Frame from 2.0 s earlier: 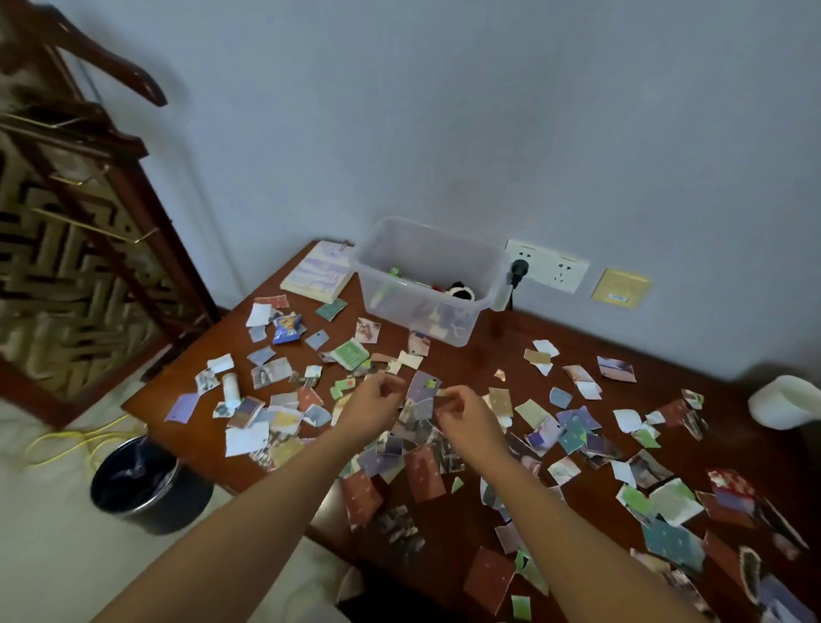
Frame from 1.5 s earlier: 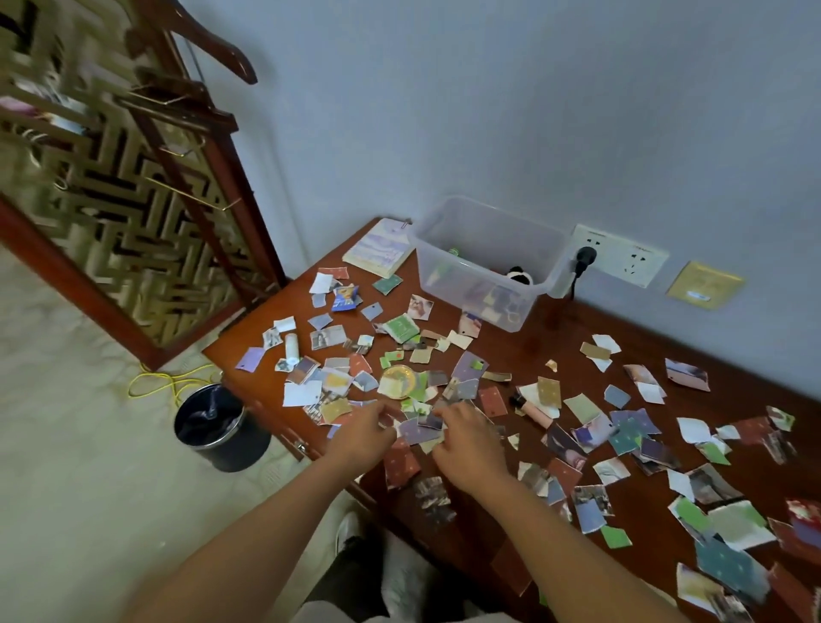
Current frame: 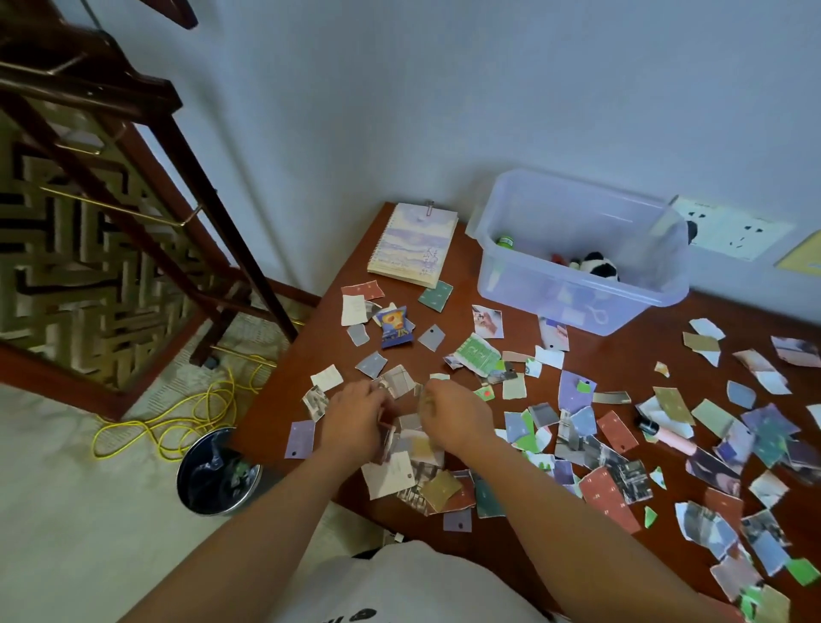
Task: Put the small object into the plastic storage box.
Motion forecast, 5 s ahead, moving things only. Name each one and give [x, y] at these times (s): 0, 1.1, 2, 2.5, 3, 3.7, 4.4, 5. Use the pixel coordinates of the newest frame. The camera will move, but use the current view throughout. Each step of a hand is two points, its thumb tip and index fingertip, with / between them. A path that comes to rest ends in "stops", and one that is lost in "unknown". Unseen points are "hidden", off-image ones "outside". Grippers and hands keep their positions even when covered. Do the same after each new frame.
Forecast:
small white bottle: hidden [500, 216] [531, 254] [523, 258] [515, 262] stops
yellowish tape roll: [421, 396] [546, 232] [533, 284] [535, 267] stops
blue snack packet: [394, 325] [394, 325] [394, 325] [394, 325] [394, 325] [397, 310] [421, 308] [535, 220]
green sachet: [477, 356] [477, 356] [477, 356] [477, 356] [477, 356] [464, 356] [470, 333] [582, 245]
left hand: [378, 424]/[394, 406] [505, 223]/[502, 211] [523, 256]/[523, 249] [530, 241]/[537, 238] [461, 275]/[477, 259] [420, 330]/[431, 317] [430, 318]/[426, 286] [538, 227]/[541, 200]
right hand: [429, 401]/[426, 401] [544, 240]/[536, 228] [546, 266]/[536, 267] [555, 245]/[539, 239] [508, 298]/[494, 279] [468, 362]/[463, 329] [458, 338]/[460, 316] [596, 239]/[591, 220]

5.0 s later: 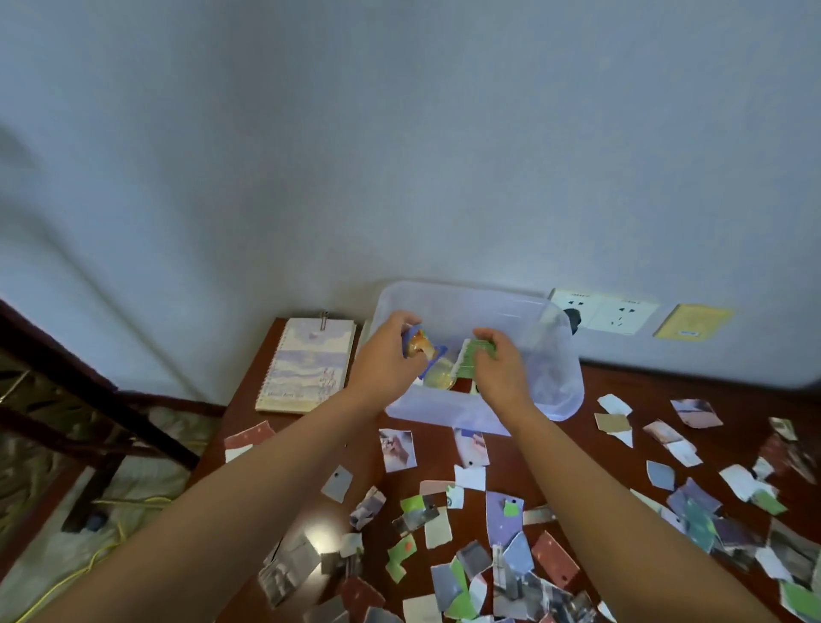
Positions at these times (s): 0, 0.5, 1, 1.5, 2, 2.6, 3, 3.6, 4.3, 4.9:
blue snack packet: [418, 344] [445, 385] [445, 385] hidden hidden hidden hidden hidden hidden hidden
green sachet: [475, 356] [459, 363] stops
pink tube with black cap: [609, 555] [609, 555] [609, 555] [609, 555] [609, 555] [621, 564] [684, 563] outside outside outside
left hand: [421, 354]/[420, 324] [429, 355]/[445, 346] [444, 351]/[454, 347] [517, 456]/[536, 449] [599, 536]/[599, 505] [619, 559]/[607, 537] [692, 568]/[678, 556] outside outside outside
right hand: [484, 354]/[476, 332] [477, 363]/[477, 328] [498, 366]/[488, 349] [583, 487]/[569, 456] [650, 554]/[639, 521] [658, 574]/[643, 552] [722, 605]/[709, 572] outside outside outside

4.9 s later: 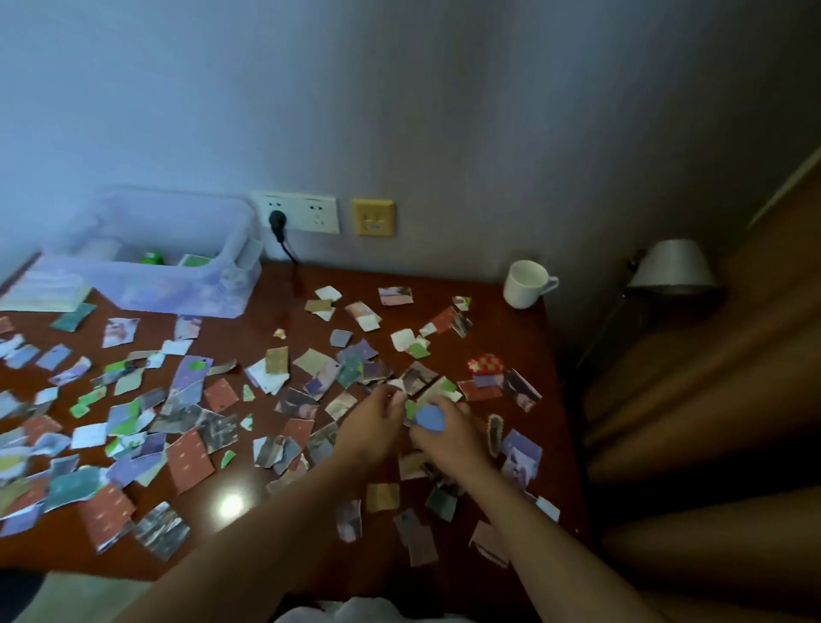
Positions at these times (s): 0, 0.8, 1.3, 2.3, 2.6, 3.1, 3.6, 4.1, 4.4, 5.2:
pink tube with black cap: [396, 399] [121, 250] [153, 223] hidden hidden hidden hidden hidden hidden hidden
jar with blue lid: [430, 417] [180, 265] [187, 240] hidden hidden hidden hidden hidden hidden hidden
pearl-edged dark hair clip: [495, 434] [495, 434] [495, 434] [495, 434] [495, 434] [495, 434] [496, 434] [496, 434] [493, 438] [460, 364]
left hand: [404, 390]/[402, 393] [130, 246]/[142, 251] [162, 224]/[164, 232] [157, 232]/[172, 223] [211, 259]/[220, 247] [352, 329]/[362, 315] [470, 401]/[470, 388] [490, 419]/[490, 407] [485, 418]/[490, 410] [463, 363]/[457, 367]
right hand: [410, 425]/[427, 396] [160, 275]/[188, 255] [173, 246]/[197, 231] [185, 235]/[186, 226] [249, 271]/[251, 255] [387, 344]/[385, 329] [494, 411]/[490, 388] [496, 433]/[498, 402] [491, 435]/[491, 410] [484, 361]/[483, 342]

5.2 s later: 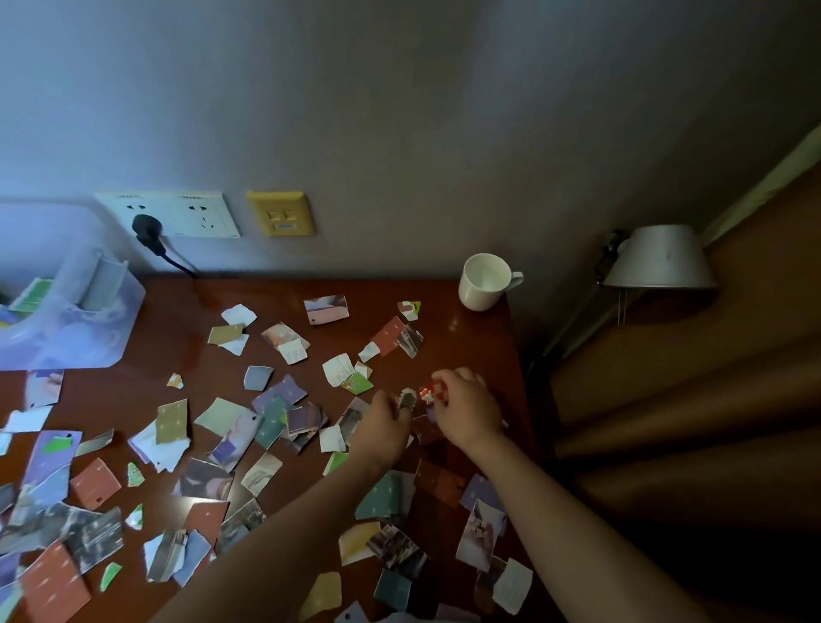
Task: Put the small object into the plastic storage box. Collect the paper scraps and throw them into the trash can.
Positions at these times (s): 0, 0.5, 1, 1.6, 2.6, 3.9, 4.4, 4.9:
pearl-edged dark hair clip: [407, 399] [392, 392] [362, 400] [168, 473] hidden hidden hidden hidden
red patterned hair clip: [431, 392] [427, 405] [405, 412] [256, 455] outside [38, 329] [37, 338] [35, 348]
left hand: [409, 402]/[403, 408] [392, 399]/[391, 397] [363, 403]/[370, 395] [169, 473]/[192, 462] outside outside outside outside
right hand: [436, 394]/[433, 367] [433, 408]/[429, 384] [402, 414]/[395, 410] [248, 462]/[236, 468] outside [20, 305]/[32, 312] outside outside

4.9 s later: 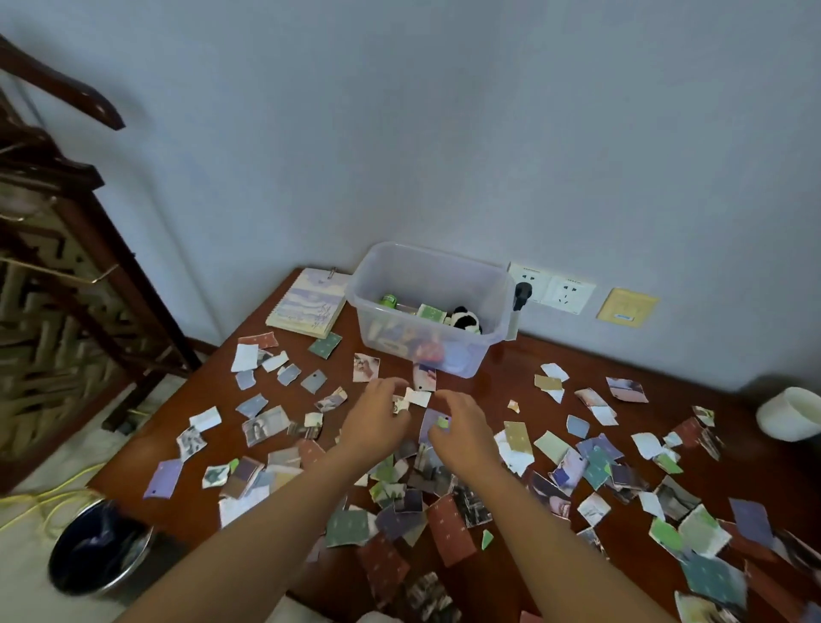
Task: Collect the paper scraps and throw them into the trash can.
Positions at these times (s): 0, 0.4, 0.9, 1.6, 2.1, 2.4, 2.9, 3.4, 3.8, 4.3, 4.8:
purple paper scrap: [163, 479] [163, 479] [163, 479] [163, 479] [171, 472] [184, 467] [193, 476] [183, 454] [185, 442] hidden hidden
bunch of white and gray paper scraps: [190, 442] [190, 442] [190, 442] [190, 442] [190, 442] [192, 435] [200, 433] [203, 435] [204, 438] [205, 396] [216, 390]
left hand: [404, 408]/[406, 381] [376, 473]/[370, 444] [322, 540]/[314, 510] [142, 505]/[155, 477] [152, 480]/[157, 454] [170, 461]/[167, 442] [174, 486]/[169, 455] [165, 451]/[170, 437] [163, 434]/[177, 425] [195, 379]/[189, 390] [213, 358]/[225, 366]
right hand: [434, 425]/[434, 393] [412, 473]/[407, 435] [358, 529]/[348, 485] [178, 486]/[192, 449] [183, 463]/[194, 431] [184, 436]/[200, 411] [186, 431]/[200, 403] [197, 434]/[199, 415] [197, 431]/[202, 426] [190, 396]/[194, 390] [214, 353]/[222, 356]

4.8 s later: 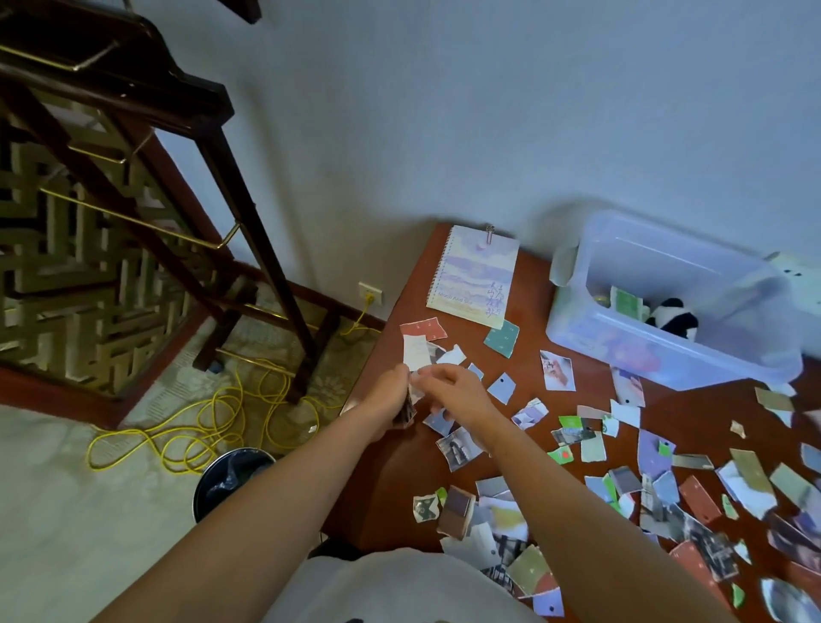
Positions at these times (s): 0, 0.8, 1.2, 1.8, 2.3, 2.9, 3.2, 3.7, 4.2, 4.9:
bunch of white and gray paper scraps: [405, 409] [400, 322] [410, 326] [426, 332] [425, 326] [424, 369] [423, 376] [424, 357] [428, 384] [434, 423]
bunch of white paper scraps: [416, 351] [415, 353] [423, 348] [464, 336] [470, 357] [449, 362] [445, 367] [462, 363] [506, 380] [470, 438]
gray-blue paper scrap: [423, 381] [423, 381] [423, 381] [423, 381] [423, 381] [426, 386] [424, 386] [426, 356] hidden hidden
left hand: [404, 374]/[421, 386] [409, 314]/[412, 318] [423, 318]/[418, 311] [430, 332]/[427, 321] [415, 321]/[426, 327] [428, 376]/[439, 368] [422, 382]/[432, 370] [429, 363]/[420, 359] [439, 382]/[455, 383] [434, 428]/[435, 407]
right hand: [417, 376]/[418, 375] [413, 355]/[437, 332] [428, 351]/[429, 346] [462, 341]/[474, 321] [477, 336]/[465, 344] [450, 369]/[445, 344] [447, 380]/[443, 351] [458, 363]/[463, 360] [489, 382]/[485, 375] [459, 457]/[470, 420]

